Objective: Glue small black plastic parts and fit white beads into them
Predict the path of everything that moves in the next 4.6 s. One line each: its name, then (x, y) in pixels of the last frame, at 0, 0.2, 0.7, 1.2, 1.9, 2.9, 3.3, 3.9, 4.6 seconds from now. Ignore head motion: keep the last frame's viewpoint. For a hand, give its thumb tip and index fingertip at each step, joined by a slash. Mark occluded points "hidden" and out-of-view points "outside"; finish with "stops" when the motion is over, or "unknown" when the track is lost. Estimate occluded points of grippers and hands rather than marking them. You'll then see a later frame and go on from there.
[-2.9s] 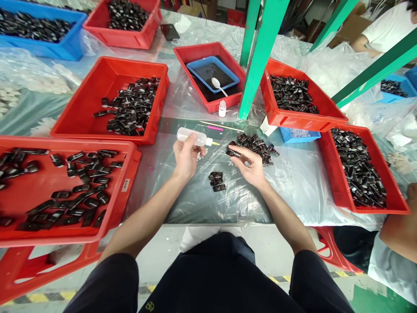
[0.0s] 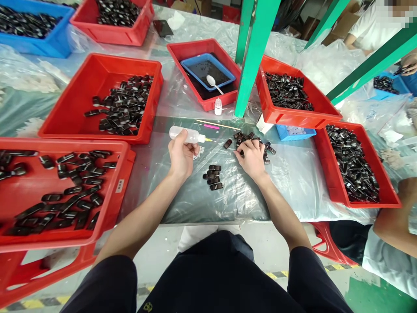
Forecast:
clear plastic glue bottle: (185, 135) (186, 135) (184, 135) (185, 135) (184, 135) (185, 135) (187, 135) (192, 138) (196, 140)
small black plastic part: (242, 153) (239, 154) (241, 155) (241, 150) (239, 150) (238, 159) (234, 151) (228, 152) (226, 154)
left hand: (186, 126)/(190, 138) (187, 127)/(189, 138) (186, 126)/(190, 138) (186, 125)/(189, 137) (185, 125)/(189, 136) (187, 126)/(190, 137) (190, 127)/(193, 139) (198, 131)/(200, 140) (201, 138)/(203, 141)
right hand: (235, 151)/(237, 154) (234, 152)/(235, 154) (236, 154)/(237, 153) (237, 151)/(234, 147) (234, 149)/(233, 152) (228, 157)/(234, 162) (230, 152)/(232, 150) (227, 155)/(226, 153) (227, 156)/(226, 154)

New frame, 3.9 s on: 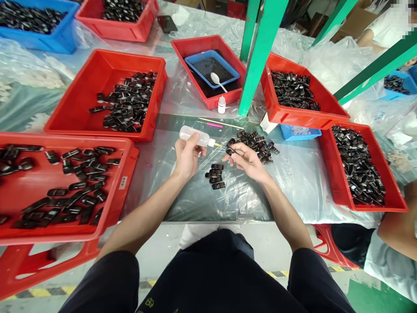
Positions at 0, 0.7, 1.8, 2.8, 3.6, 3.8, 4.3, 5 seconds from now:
clear plastic glue bottle: (195, 136) (199, 139) (200, 139) (197, 137) (197, 137) (197, 137) (196, 137) (186, 132)
small black plastic part: (231, 151) (229, 153) (230, 153) (231, 150) (231, 151) (231, 151) (232, 151) (217, 166)
left hand: (202, 130)/(203, 139) (205, 137)/(206, 140) (207, 137)/(206, 141) (203, 135)/(205, 138) (204, 135)/(205, 139) (203, 135)/(205, 138) (201, 135)/(204, 137) (190, 123)/(193, 135)
right hand: (230, 154)/(229, 152) (230, 156)/(229, 153) (230, 156)/(230, 154) (231, 154)/(228, 147) (230, 156)/(229, 148) (230, 156)/(228, 148) (230, 155)/(229, 147) (216, 168)/(215, 162)

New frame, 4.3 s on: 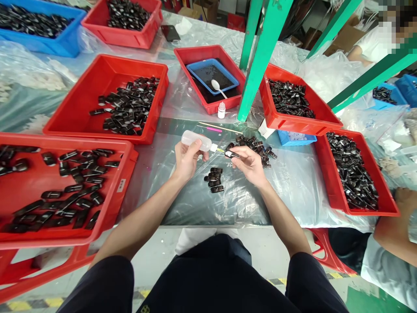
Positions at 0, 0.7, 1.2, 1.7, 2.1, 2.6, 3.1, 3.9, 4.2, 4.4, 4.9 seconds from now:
clear plastic glue bottle: (197, 141) (188, 136) (187, 135) (189, 137) (191, 138) (196, 140) (197, 141) (201, 142) stops
small black plastic part: (231, 155) (216, 170) stops
left hand: (203, 139)/(205, 142) (191, 128)/(194, 139) (192, 129)/(195, 139) (194, 131)/(198, 141) (196, 132)/(198, 141) (201, 135)/(203, 142) (204, 136)/(204, 143) (208, 139)/(207, 145) stops
right hand: (230, 159)/(229, 151) (216, 171)/(214, 166) (236, 155)/(231, 152) (232, 158)/(232, 161) (232, 155)/(234, 158) (227, 157)/(225, 151) (228, 157)/(226, 151) (227, 159)/(225, 153) stops

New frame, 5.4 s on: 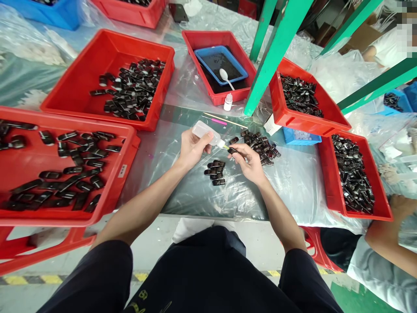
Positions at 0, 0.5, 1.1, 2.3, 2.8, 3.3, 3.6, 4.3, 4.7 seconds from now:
clear plastic glue bottle: (207, 133) (206, 132) (204, 132) (205, 131) (204, 131) (199, 128) (193, 125) stops
small black plastic part: (233, 150) (234, 150) (234, 148) (235, 149) (236, 149) (235, 146) (228, 153) (211, 162) (211, 162)
left hand: (215, 132)/(212, 140) (213, 129)/(212, 139) (211, 129)/(212, 136) (213, 129)/(212, 137) (211, 129)/(212, 135) (204, 122)/(206, 132) (197, 116)/(200, 130) stops

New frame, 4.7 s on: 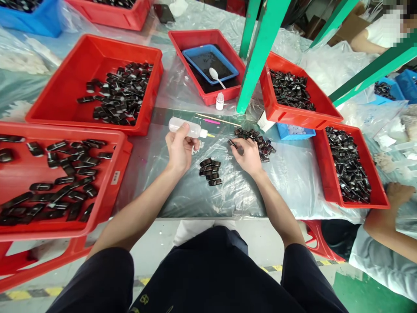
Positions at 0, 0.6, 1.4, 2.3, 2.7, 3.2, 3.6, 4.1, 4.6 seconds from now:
clear plastic glue bottle: (185, 128) (187, 128) (189, 129) (193, 130) (197, 132) (196, 132) (199, 134) stops
left hand: (187, 116)/(192, 132) (190, 120)/(193, 132) (191, 118)/(195, 133) (198, 124)/(199, 135) (203, 128)/(203, 137) (204, 128)/(204, 137) (208, 132)/(205, 140) stops

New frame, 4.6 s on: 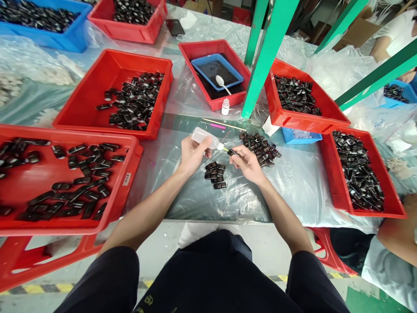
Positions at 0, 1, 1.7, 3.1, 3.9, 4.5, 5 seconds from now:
clear plastic glue bottle: (205, 138) (202, 137) (202, 137) (193, 132) stops
small black plastic part: (233, 153) (233, 151) (234, 151) (228, 156) (213, 162) stops
small black plastic part: hidden hidden hidden hidden (254, 147) (250, 149) (242, 157)
left hand: (213, 136)/(211, 144) (209, 133)/(209, 140) (208, 133)/(210, 141) (196, 123)/(200, 137) stops
right hand: (231, 156)/(231, 154) (232, 154)/(229, 147) (232, 155)/(231, 148) (225, 160)/(224, 154) (254, 150)/(249, 146) (247, 146)/(243, 147) (235, 156)/(237, 157)

